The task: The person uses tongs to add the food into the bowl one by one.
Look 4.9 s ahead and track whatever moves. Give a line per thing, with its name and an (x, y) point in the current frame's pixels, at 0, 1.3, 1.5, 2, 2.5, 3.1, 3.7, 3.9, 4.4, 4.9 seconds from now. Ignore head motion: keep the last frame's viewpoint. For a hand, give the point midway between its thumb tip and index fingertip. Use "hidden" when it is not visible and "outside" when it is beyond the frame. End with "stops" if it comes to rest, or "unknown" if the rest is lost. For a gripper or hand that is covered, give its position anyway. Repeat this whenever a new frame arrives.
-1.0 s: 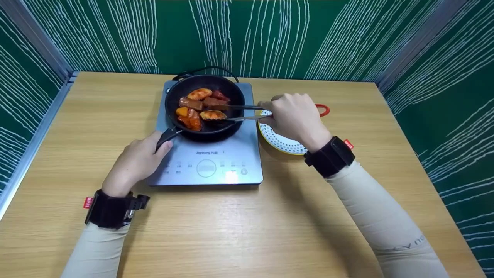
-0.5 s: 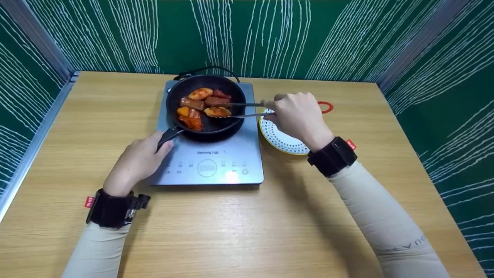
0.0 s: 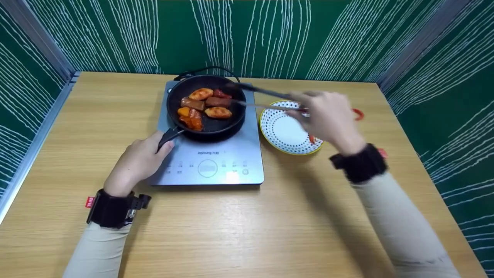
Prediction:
metal tongs with red handle: (289, 103) (352, 142) (344, 141) (349, 143) (348, 142) (333, 128) (280, 107) (274, 107) (268, 104) (275, 99)
orange shrimp: (312, 138) (304, 127) (296, 127) (292, 125) (292, 124) (267, 105) (214, 117) (209, 121) (207, 121) (214, 124)
right hand: (296, 104) (358, 145) (350, 143) (354, 146) (353, 146) (339, 131) (291, 113) (283, 113) (275, 110) (282, 107)

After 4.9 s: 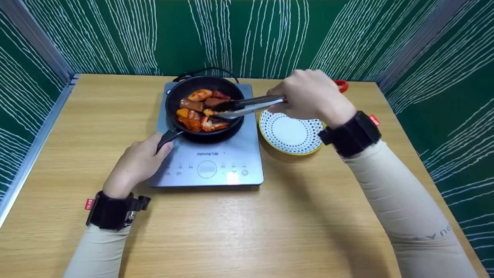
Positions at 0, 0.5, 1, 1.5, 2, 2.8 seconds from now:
metal tongs with red handle: (274, 100) (315, 108) (323, 125) (320, 131) (318, 135) (316, 136)
right hand: (281, 107) (321, 110) (332, 125) (331, 131) (328, 135) (326, 133)

